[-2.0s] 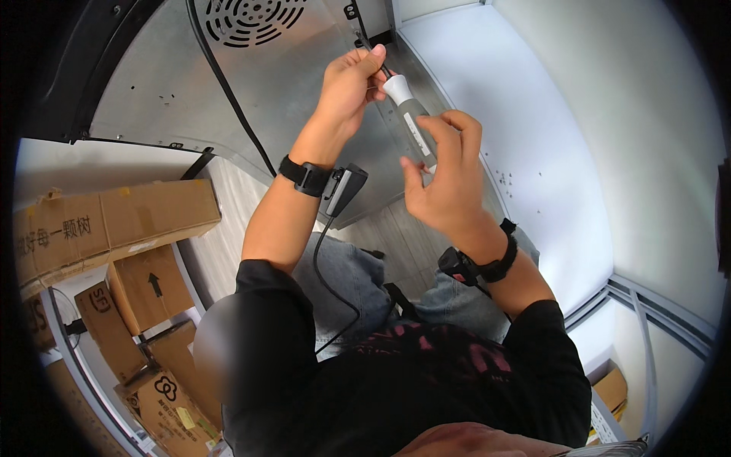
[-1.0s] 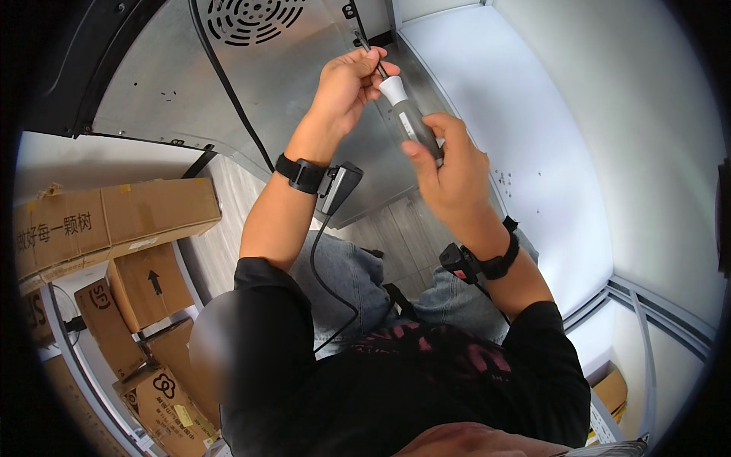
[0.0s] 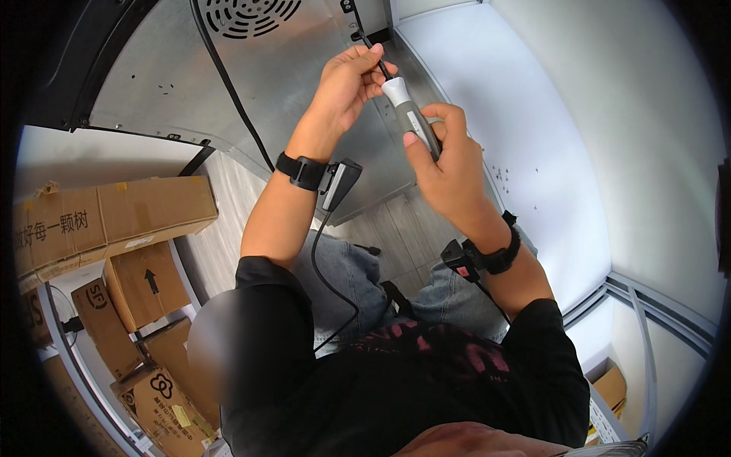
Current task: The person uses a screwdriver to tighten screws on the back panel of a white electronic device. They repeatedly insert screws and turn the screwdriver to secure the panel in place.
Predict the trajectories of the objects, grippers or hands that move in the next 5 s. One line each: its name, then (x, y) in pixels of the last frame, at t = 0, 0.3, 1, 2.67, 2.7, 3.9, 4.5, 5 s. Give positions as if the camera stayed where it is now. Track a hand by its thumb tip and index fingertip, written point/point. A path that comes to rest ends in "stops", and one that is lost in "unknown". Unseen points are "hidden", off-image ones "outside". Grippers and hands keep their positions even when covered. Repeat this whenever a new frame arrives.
gray and white screwdriver: (403, 104) (443, 96) (517, 163) (471, 121) (471, 119) (295, 181) (285, 190) (270, 200)
small metal screw: hidden hidden hidden (397, 103) (395, 101) (254, 154) (251, 141) (245, 138)
left hand: (375, 47)/(381, 56) (398, 50)/(402, 62) (475, 153)/(473, 143) (391, 103)/(395, 101) (389, 101)/(394, 99) (250, 156)/(258, 150) (246, 144)/(252, 139) (244, 144)/(251, 139)
right hand: (409, 139)/(429, 113) (459, 122)/(465, 101) (527, 182)/(529, 171) (498, 139)/(493, 125) (498, 137)/(493, 123) (319, 200)/(313, 178) (301, 218)/(302, 198) (279, 234)/(286, 213)

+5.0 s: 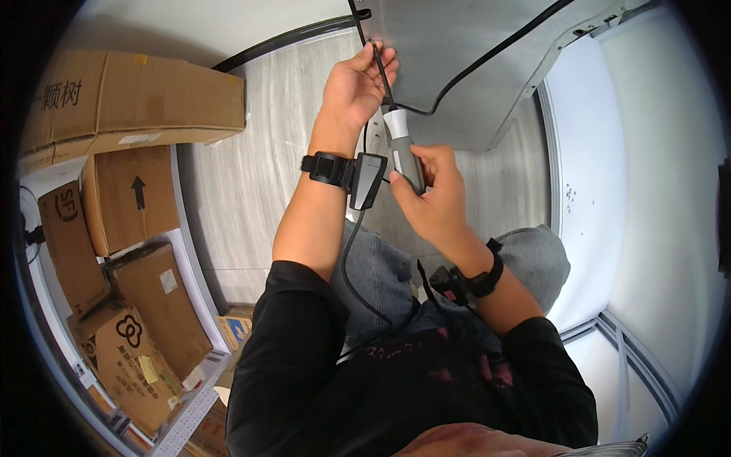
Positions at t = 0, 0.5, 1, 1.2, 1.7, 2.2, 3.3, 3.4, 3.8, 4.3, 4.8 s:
left hand: (368, 46)/(379, 45) (364, 45)/(377, 47) (365, 49)/(383, 48) (367, 54)/(384, 52) (368, 52)/(387, 55) (370, 51)/(387, 57) (371, 54)/(387, 57) (370, 54)/(387, 56) (373, 54)/(389, 58) (370, 51)/(389, 59) (377, 51)/(396, 58)
right hand: (395, 176)/(413, 152) (386, 175)/(407, 153) (390, 166)/(405, 153) (392, 162)/(406, 149) (382, 161)/(387, 146) (397, 145)/(398, 150) (393, 149)/(400, 151) (396, 145)/(395, 151) (385, 170)/(416, 134) (383, 177)/(407, 142) (402, 171)/(425, 147)

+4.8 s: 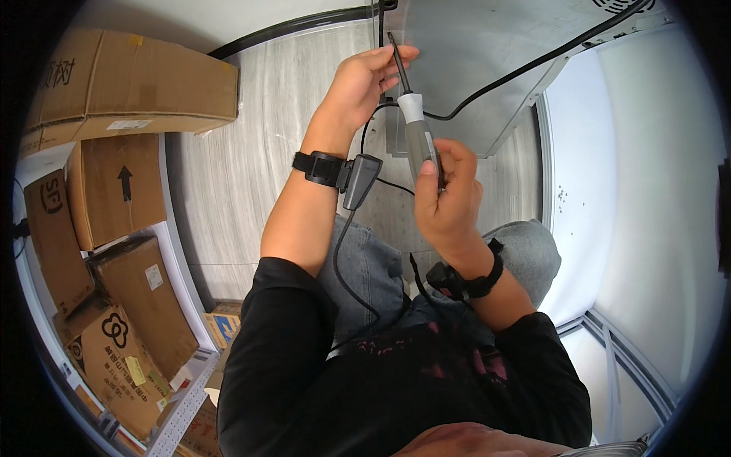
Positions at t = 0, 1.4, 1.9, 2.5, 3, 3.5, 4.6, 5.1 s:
gray and white screwdriver: (413, 115) (406, 118) (416, 117) (458, 122) (616, 182) (581, 213) (558, 190) (565, 153)
small metal screw: hidden hidden hidden hidden hidden hidden (537, 144) (516, 107)
left hand: (392, 44)/(409, 53) (396, 51)/(405, 55) (400, 47)/(405, 52) (406, 52)/(417, 64) (529, 173)/(528, 170) (546, 181)/(548, 174) (533, 138)/(537, 143) (514, 101)/(516, 110)
right hand: (414, 166)/(438, 143) (412, 150)/(401, 154) (426, 146)/(410, 146) (478, 165)/(460, 154) (622, 213)/(618, 190) (583, 227)/(579, 220) (564, 209)/(564, 196) (574, 171)/(576, 157)

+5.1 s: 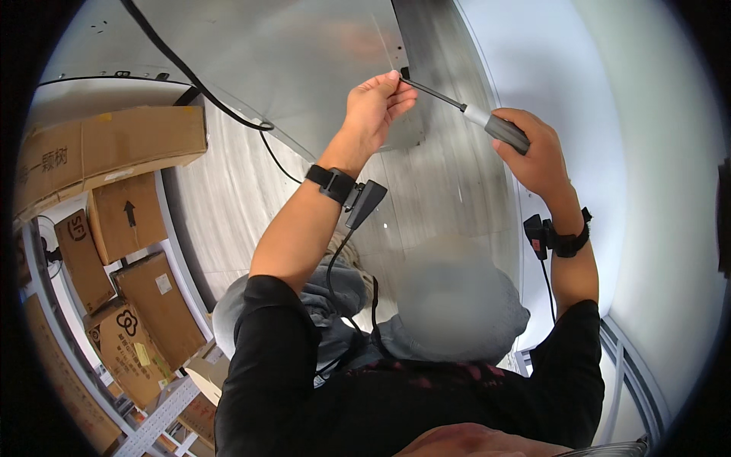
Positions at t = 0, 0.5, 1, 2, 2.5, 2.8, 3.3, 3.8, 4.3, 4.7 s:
gray and white screwdriver: (479, 117) (462, 59) (426, 77) (409, 70) (407, 66) (403, 66) (409, 71) (415, 71) (407, 75) (415, 69)
small metal screw: (400, 78) (375, 9) (387, 2) outside outside outside stops
left hand: (393, 72)/(401, 81) (366, 4)/(378, 14) (379, 1)/(392, 1) outside outside outside/(397, 1) (392, 17)/(412, 25) (402, 25)/(418, 37) (414, 44)/(403, 58) (407, 35)/(428, 33)
right hand: (501, 140)/(499, 118) (493, 102)/(500, 74) (431, 133)/(458, 99) (400, 120)/(431, 96) (401, 113)/(433, 89) (395, 110)/(421, 94) (412, 98)/(424, 93) (433, 95)/(425, 102) (405, 113)/(436, 97) (431, 91)/(430, 99)

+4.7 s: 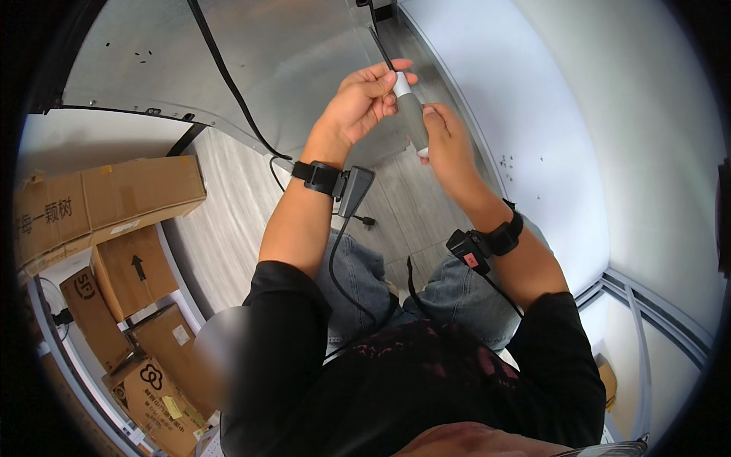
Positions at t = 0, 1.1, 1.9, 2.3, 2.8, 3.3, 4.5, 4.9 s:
left hand: (396, 69)/(409, 64) (393, 72)/(407, 58) (399, 74)/(409, 62) (400, 72)/(415, 61) (398, 72)/(415, 62) (399, 71)/(406, 65) (390, 60)/(373, 43) (391, 61)/(373, 43)
right hand: (421, 108)/(418, 115) (411, 114)/(404, 123) (406, 118)/(417, 116) (434, 98)/(414, 119) (426, 102)/(404, 118) (409, 113)/(421, 111) (418, 104)/(413, 113) (425, 100)/(417, 107)

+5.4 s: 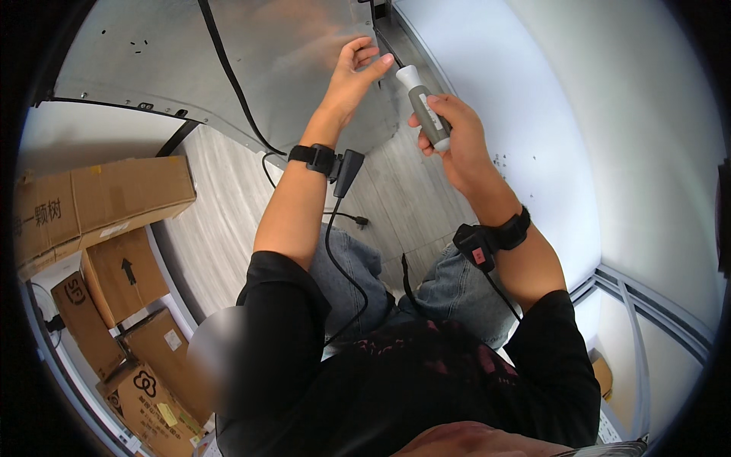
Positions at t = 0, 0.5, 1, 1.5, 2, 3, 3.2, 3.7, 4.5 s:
gray and white screwdriver: (413, 87) (508, 67) (528, 170) (523, 189) (515, 188) (469, 133) (449, 118) (424, 110) (402, 122)
small metal screw: hidden hidden hidden hidden (486, 142) (406, 109) (383, 99) (379, 81) (373, 64)
left hand: (387, 57)/(370, 42) (395, 74)/(375, 51) (460, 149)/(460, 142) (487, 154)/(491, 151) (482, 134)/(483, 136) (400, 106)/(407, 109) (376, 97)/(385, 98) (372, 80)/(381, 80) (370, 64)/(380, 67)
right hand: (430, 98)/(424, 105) (534, 83)/(522, 84) (536, 184)/(534, 178) (524, 206)/(528, 196) (521, 206)/(524, 192) (486, 151)/(484, 135) (472, 132)/(469, 118) (439, 128)/(443, 116) (403, 147)/(412, 131)

